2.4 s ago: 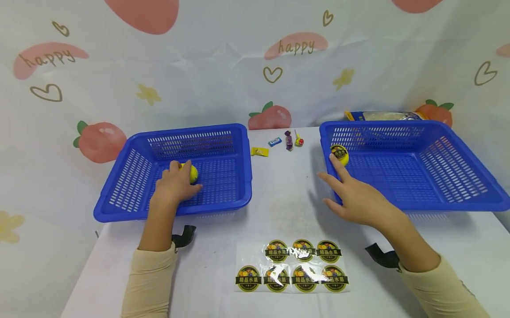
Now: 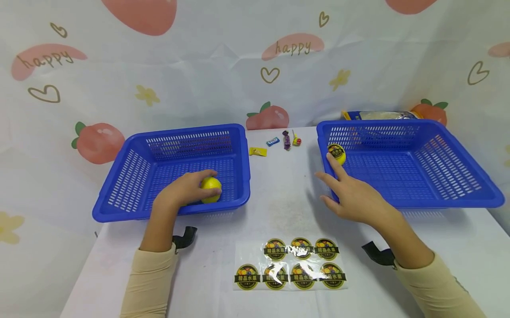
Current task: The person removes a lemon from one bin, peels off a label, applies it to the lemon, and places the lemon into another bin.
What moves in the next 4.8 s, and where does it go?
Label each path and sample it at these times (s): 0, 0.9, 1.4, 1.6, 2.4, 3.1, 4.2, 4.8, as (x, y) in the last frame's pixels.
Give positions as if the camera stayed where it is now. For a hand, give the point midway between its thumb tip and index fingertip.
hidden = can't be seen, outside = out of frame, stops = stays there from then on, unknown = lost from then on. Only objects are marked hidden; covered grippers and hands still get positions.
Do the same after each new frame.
yellow lemon: (210, 190) (225, 181) (236, 181) (242, 183) (279, 208) (282, 214) (288, 210) (287, 209)
left hand: (215, 184) (227, 179) (237, 178) (243, 180) (284, 205) (287, 214) stops

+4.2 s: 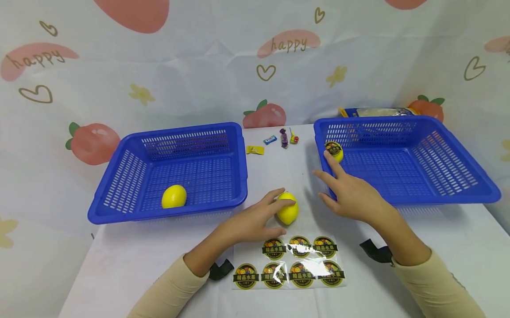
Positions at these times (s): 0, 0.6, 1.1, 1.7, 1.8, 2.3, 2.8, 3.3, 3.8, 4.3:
round black and gold fruit label: (273, 248) (273, 248) (273, 248) (273, 248) (273, 248) (273, 248) (275, 250) (276, 251) (289, 223) (286, 206)
left hand: (289, 217) (286, 215) (274, 233) (270, 254) (269, 254) (270, 253) (270, 250) (272, 250) (284, 220) (281, 203)
right hand: (316, 185) (315, 185) (316, 188) (305, 246) (305, 248) (300, 249) (302, 249) (301, 249) (302, 250) (300, 237)

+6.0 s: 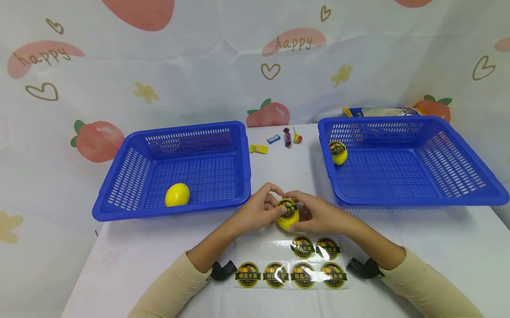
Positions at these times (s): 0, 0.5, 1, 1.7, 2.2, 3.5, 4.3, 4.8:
left hand: (283, 204) (282, 204) (282, 204) (282, 205) (283, 204) (284, 212) (284, 213) (282, 216)

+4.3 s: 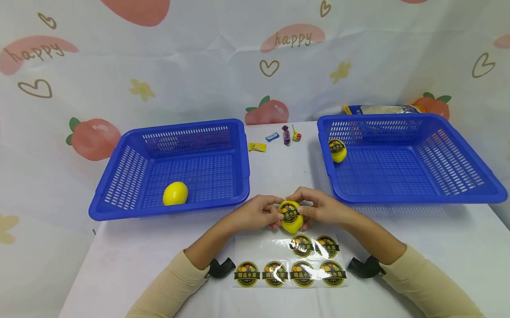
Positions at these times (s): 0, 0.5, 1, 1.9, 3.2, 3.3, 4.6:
left hand: (283, 212) (281, 215) (280, 215) (280, 215) (262, 186) (256, 179) unknown
right hand: (290, 208) (291, 213) (290, 210) (289, 215) (286, 217) (286, 217) (291, 208)

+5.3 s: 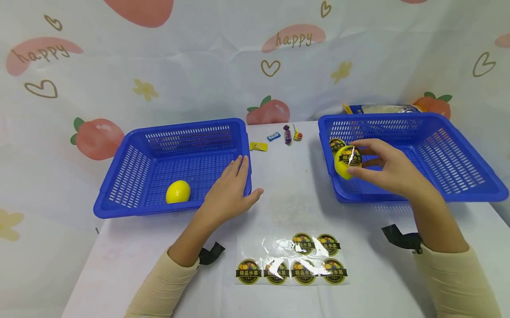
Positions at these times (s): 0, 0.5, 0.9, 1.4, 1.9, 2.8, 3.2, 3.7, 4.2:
yellow lemon: (347, 163) (346, 176) stops
round black and gold fruit label: (351, 158) (346, 171) (346, 177) (347, 179) (347, 177) (347, 175) stops
right hand: (350, 159) (343, 173) (341, 176) (343, 180) (342, 176) (343, 173) (343, 176) (351, 174) (342, 167)

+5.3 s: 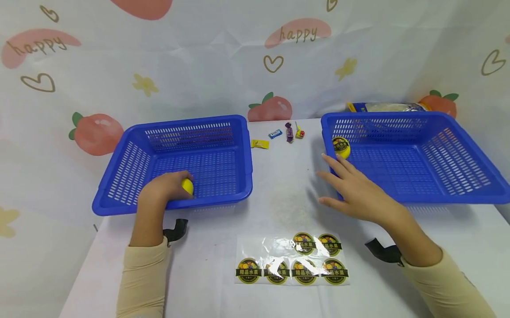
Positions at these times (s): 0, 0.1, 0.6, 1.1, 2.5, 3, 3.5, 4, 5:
yellow lemon: (185, 186) (185, 186) (187, 186) (197, 181) (281, 199) (285, 206) (280, 206) stops
left hand: (190, 191) (191, 190) (192, 190) (202, 181) (293, 202) (291, 208) (284, 206) stops

